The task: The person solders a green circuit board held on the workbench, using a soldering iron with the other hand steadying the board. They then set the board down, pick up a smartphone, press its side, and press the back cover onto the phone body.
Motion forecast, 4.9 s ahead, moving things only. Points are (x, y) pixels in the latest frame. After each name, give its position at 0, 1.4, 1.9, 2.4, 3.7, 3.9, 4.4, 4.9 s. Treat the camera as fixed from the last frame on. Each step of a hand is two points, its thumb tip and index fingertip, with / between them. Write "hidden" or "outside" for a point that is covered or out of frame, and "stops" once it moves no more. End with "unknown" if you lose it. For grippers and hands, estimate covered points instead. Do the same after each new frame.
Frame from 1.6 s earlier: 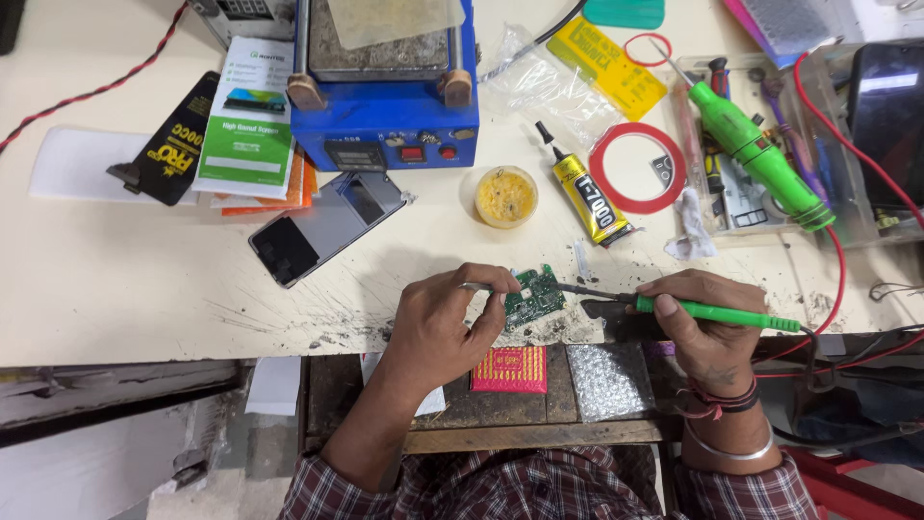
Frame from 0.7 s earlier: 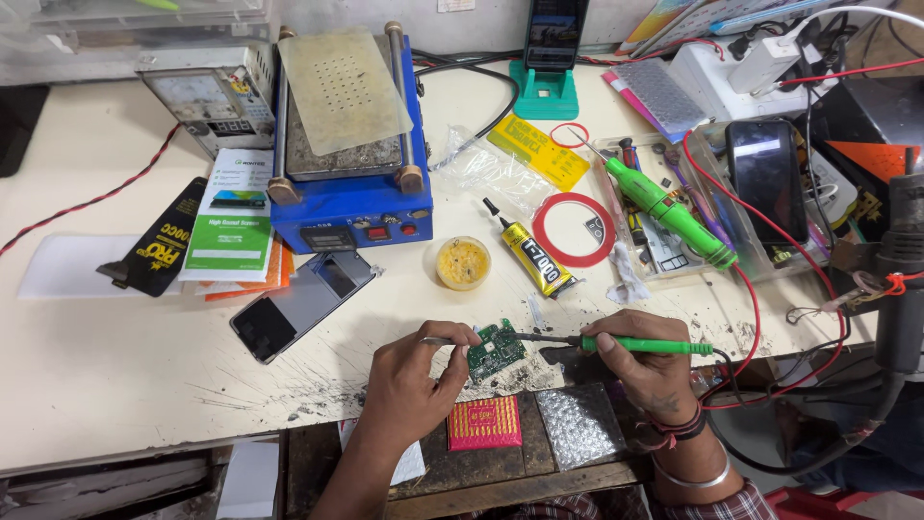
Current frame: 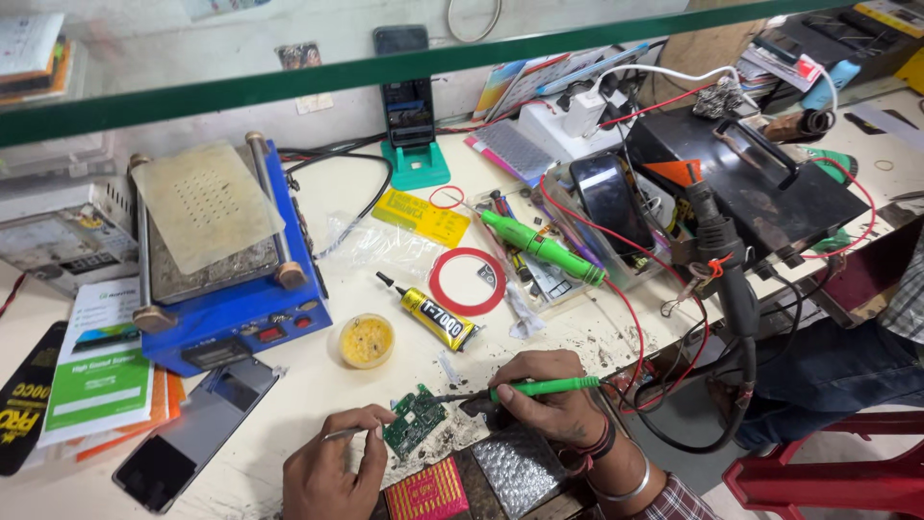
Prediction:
green soldering iron: (527, 389) (526, 385) (527, 385) (522, 387) (507, 385) stops
green circuit board: (413, 420) (414, 421) (415, 421) (408, 420) (386, 415) stops
right hand: (500, 388)/(499, 384) (503, 387)/(498, 382) (502, 387)/(499, 384) (496, 386)/(493, 383) (479, 379)/(478, 378) stops

